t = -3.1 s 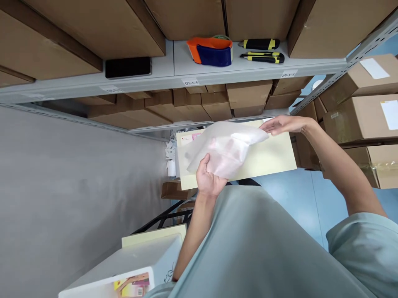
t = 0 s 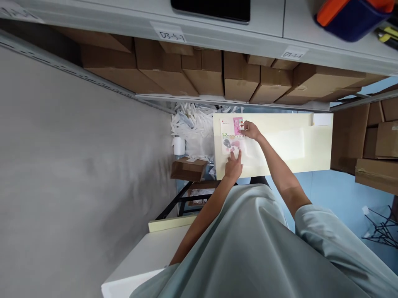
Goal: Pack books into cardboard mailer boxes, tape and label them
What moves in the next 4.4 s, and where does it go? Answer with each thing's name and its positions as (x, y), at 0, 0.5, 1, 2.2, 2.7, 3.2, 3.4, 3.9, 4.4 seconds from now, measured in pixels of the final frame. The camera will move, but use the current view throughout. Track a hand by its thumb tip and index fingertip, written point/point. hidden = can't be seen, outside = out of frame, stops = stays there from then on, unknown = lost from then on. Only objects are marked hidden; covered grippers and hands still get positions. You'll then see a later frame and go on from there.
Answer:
translucent white foam wrap sheet: (267, 151) (267, 151) (267, 151) (286, 149) (303, 147) (283, 148) (283, 148) (289, 149) (301, 149)
white and pink book: (233, 137) (336, 117) hidden (319, 145) (334, 148) (302, 149) (300, 149) (306, 148) (312, 150)
left hand: (247, 163)/(242, 151) (266, 158)/(259, 148) (286, 154)/(281, 147) (294, 155)/(290, 150) (310, 157)/(309, 151) (274, 151)/(274, 151) (275, 151)/(275, 151) (280, 150)/(280, 151) (282, 149)/(282, 150)
right hand: (236, 131)/(245, 128) (314, 123)/(311, 120) unknown

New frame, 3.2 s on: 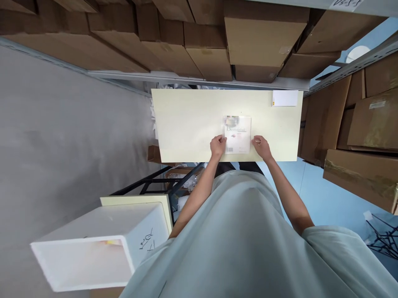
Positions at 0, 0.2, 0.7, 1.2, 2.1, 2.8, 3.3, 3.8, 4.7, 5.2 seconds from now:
translucent white foam wrap sheet: (230, 135) (231, 135) (236, 135) (244, 135) (244, 152) (249, 134) stops
white and pink book: (238, 135) (240, 135) (247, 135) (250, 136) (245, 153) (251, 134) stops
slim black and yellow utility knife: outside outside outside outside outside (267, 128) (264, 131) (244, 128) (237, 129) (240, 147)
left hand: (225, 138)/(226, 139) (227, 138)/(228, 139) (232, 137)/(234, 138) (233, 137)/(236, 137) outside (237, 137)/(238, 134) (241, 136)/(239, 135) (229, 129)/(231, 129) (230, 117)/(226, 120) (231, 116)/(226, 120)
right hand: (252, 140)/(253, 138) (252, 139)/(252, 137) (257, 141)/(257, 138) (260, 139)/(260, 136) outside (264, 133)/(267, 128) (261, 134)/(264, 130) (243, 133)/(245, 126) (239, 137)/(239, 126) (246, 156)/(241, 145)

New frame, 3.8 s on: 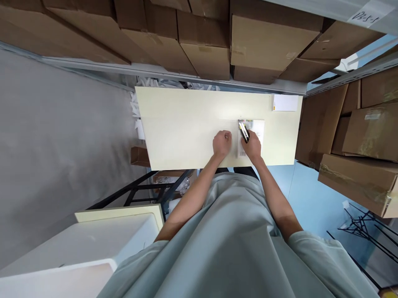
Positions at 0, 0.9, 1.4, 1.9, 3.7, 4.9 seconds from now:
translucent white foam wrap sheet: (249, 137) (250, 139) (250, 139) (250, 141) (251, 138) (255, 146)
slim black and yellow utility knife: (244, 132) (238, 134) (240, 152) (243, 166) hidden outside
left hand: (229, 134)/(231, 134) (230, 121)/(226, 124) (230, 120)/(225, 124) unknown
right hand: (243, 138)/(246, 131) (241, 143)/(239, 131) (247, 162)/(242, 151) (247, 171)/(244, 160) (263, 139)/(265, 138) (267, 147)/(272, 147)

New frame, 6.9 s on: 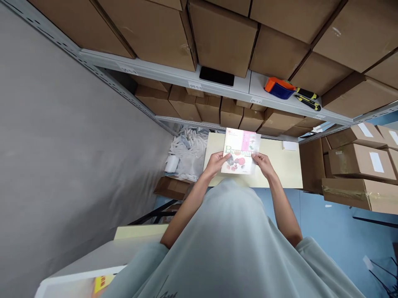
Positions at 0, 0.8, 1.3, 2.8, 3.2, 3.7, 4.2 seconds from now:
translucent white foam wrap sheet: (240, 151) (260, 155) (256, 151) (256, 143) (257, 142) (257, 142) (267, 148)
white and pink book: (240, 151) (260, 155) (256, 151) (256, 143) (257, 142) (257, 142) (267, 148)
left hand: (232, 155)/(233, 155) (247, 151)/(246, 150) (247, 150)/(244, 145) (252, 151)/(250, 142) (253, 150)/(250, 141) (251, 153)/(251, 142) (269, 168)/(278, 159)
right hand: (251, 155)/(249, 157) (269, 154)/(266, 151) unknown

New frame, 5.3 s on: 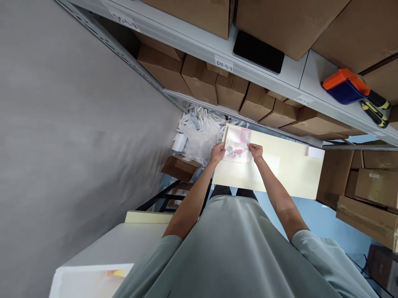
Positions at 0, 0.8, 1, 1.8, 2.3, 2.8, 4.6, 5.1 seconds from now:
brown cardboard mailer box: hidden hidden hidden outside outside outside (326, 210) (317, 185)
left hand: (226, 150)/(227, 144) (233, 163)/(232, 163) (236, 174)/(234, 176) outside outside outside (262, 247)/(250, 237) (304, 195)/(301, 190)
right hand: (246, 142)/(247, 146) (260, 155)/(259, 154) (261, 165)/(259, 161) outside outside outside outside/(384, 208) (384, 203)/(353, 187)

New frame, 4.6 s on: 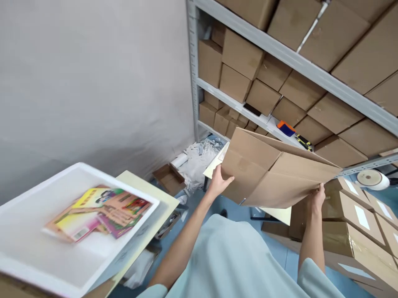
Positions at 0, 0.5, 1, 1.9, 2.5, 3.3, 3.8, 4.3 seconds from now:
brown cardboard mailer box: (277, 172) (278, 176) (281, 177) (268, 170) (264, 171) (272, 171) (276, 171) (272, 174)
left hand: (232, 178)/(227, 166) (264, 162)/(263, 163) (264, 165)/(261, 162) (264, 147)/(259, 145) (261, 152)/(257, 151) (261, 146)/(260, 147) (267, 154)/(263, 154) (264, 159)/(261, 159)
right hand: (322, 183)/(315, 183) (313, 178)/(301, 178) unknown

